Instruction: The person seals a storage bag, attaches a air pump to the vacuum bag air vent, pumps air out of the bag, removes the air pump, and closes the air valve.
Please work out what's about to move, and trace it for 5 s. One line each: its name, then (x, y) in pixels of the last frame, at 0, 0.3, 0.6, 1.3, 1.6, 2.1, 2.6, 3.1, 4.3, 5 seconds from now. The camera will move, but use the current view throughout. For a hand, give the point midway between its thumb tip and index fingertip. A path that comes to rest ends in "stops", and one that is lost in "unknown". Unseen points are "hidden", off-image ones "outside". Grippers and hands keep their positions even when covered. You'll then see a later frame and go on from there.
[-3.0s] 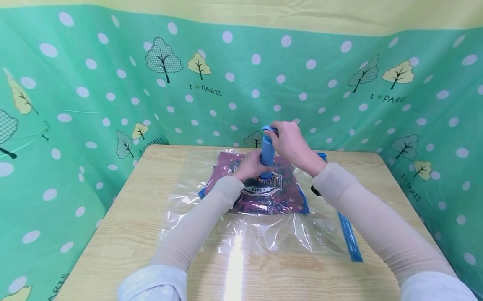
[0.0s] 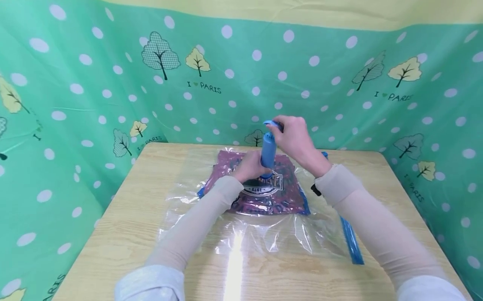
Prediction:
right hand: (266, 123) (265, 128) (264, 134) (265, 143) (264, 142) (267, 142) stops

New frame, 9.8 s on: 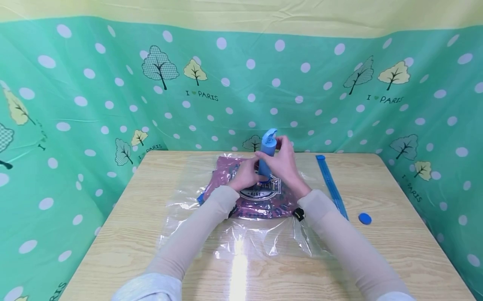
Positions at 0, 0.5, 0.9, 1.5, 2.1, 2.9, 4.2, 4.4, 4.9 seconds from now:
blue hand air pump: (266, 157) (267, 156) (267, 156) (268, 156) (266, 156) (266, 156) (274, 156) (279, 157) (283, 160)
left hand: (265, 168) (264, 169) (265, 169) (265, 169) (265, 169) (265, 168) (249, 167) (236, 170) (204, 180)
right hand: (263, 146) (265, 146) (264, 147) (266, 147) (264, 146) (264, 148) (273, 147) (277, 148) (283, 151)

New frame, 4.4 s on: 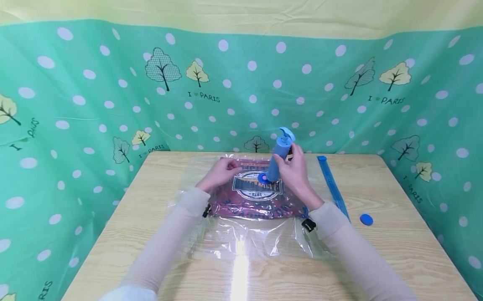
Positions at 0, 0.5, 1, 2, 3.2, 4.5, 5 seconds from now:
blue hand air pump: (279, 157) (284, 160) (291, 163) (306, 163) (328, 165) (360, 170) (373, 173)
left hand: (238, 171) (206, 180) (180, 183) (175, 193) stops
right hand: (277, 148) (283, 152) (291, 155) (307, 154) (330, 158) (365, 162) (378, 166)

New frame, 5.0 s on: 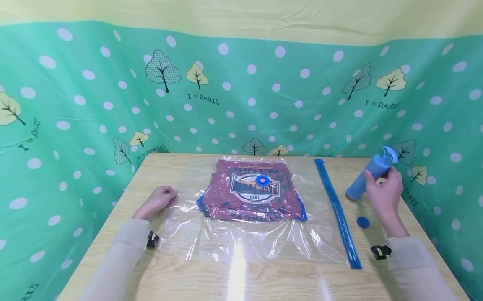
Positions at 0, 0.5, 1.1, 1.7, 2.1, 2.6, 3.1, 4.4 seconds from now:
round blue valve cap: (363, 222) (363, 222) (363, 222) (361, 222) (360, 222) (356, 215) (343, 209) (311, 197)
right hand: (374, 169) (372, 170) (368, 202) (359, 222) (357, 223) (353, 217) (339, 210) (306, 197)

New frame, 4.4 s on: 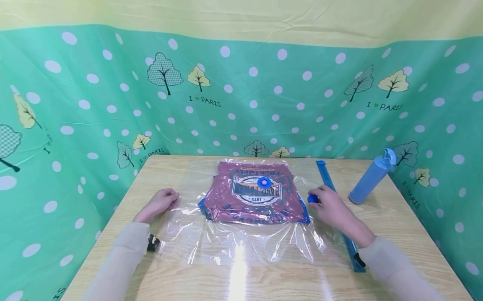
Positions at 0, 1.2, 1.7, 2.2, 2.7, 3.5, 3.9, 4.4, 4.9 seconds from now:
round blue valve cap: (313, 199) (288, 193) (279, 189) (267, 184) (263, 183) stops
right hand: (308, 199) (281, 193) (273, 188) (264, 184) (259, 183) stops

